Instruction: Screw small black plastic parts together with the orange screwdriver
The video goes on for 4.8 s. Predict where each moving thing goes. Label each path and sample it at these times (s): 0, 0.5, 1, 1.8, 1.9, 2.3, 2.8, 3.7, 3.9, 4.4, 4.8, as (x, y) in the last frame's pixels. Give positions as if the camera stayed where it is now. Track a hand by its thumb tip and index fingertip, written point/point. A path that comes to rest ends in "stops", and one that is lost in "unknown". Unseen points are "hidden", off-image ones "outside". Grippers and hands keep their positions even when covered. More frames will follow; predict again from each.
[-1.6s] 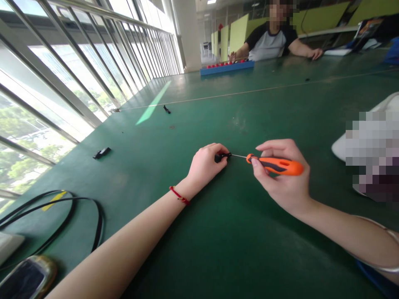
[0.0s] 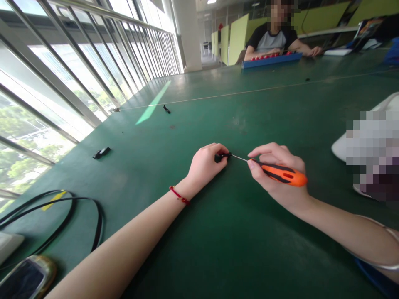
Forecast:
right hand: (248, 164)/(252, 156) (248, 162)/(253, 160) (249, 162)/(253, 158) (248, 164)/(252, 158) (250, 163)/(255, 156) (250, 162)/(254, 157) (252, 163)/(258, 153) (251, 162)/(256, 155) (251, 162)/(260, 151) (249, 171)/(253, 174) (249, 169)/(253, 173)

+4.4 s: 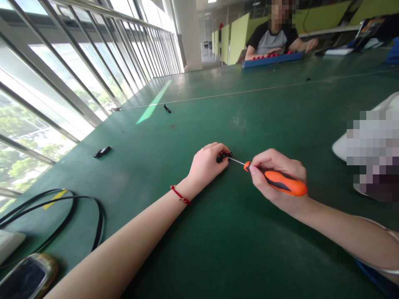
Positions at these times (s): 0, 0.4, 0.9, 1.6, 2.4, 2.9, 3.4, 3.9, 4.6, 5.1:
orange and black screwdriver: (271, 177) (270, 175) (271, 173) (267, 177) (268, 176) (267, 177) (266, 175) (249, 133) (234, 121) (239, 125)
right hand: (250, 170)/(253, 174) (250, 169)/(253, 172) (246, 168)/(250, 164) (247, 174)/(255, 152) (247, 174)/(255, 152) (247, 173)/(249, 167) (247, 172)/(255, 175) (239, 129)/(248, 127) (227, 111)/(233, 110) (227, 111)/(237, 120)

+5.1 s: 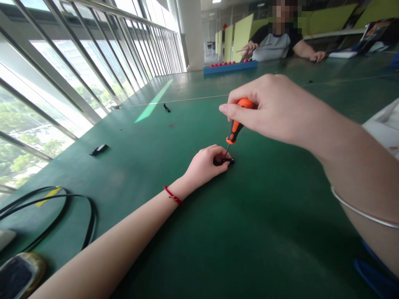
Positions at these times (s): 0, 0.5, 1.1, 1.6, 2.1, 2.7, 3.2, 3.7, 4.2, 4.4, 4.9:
orange and black screwdriver: (236, 127) (249, 135) (233, 125) (231, 127) (234, 126) (234, 126) (230, 125) (227, 123) (231, 124) (234, 125) (234, 128)
right hand: (223, 112)/(234, 122) (239, 118)/(247, 131) (218, 108)/(236, 123) (224, 112)/(228, 116) (224, 113)/(235, 122) (220, 113)/(231, 119) (220, 116)/(227, 115) (216, 107)/(226, 117) (223, 118)/(228, 117) (224, 115)/(230, 117) (220, 115)/(229, 120)

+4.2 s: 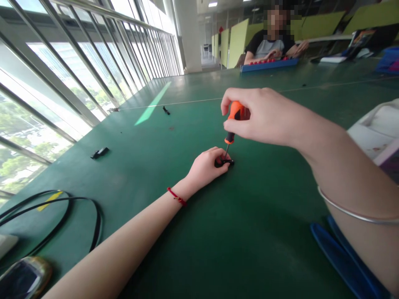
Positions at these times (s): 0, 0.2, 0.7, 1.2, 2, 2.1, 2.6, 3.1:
orange and black screwdriver: (232, 128) (235, 129) (235, 132) (230, 132) (238, 149) (238, 151) (238, 156) (238, 156)
right hand: (225, 123)/(229, 122) (225, 120)/(231, 122) (222, 120)/(230, 124) (224, 130)/(225, 123) (241, 157)/(234, 152) (242, 163)/(233, 156) (236, 165)/(235, 161) (235, 164)/(235, 161)

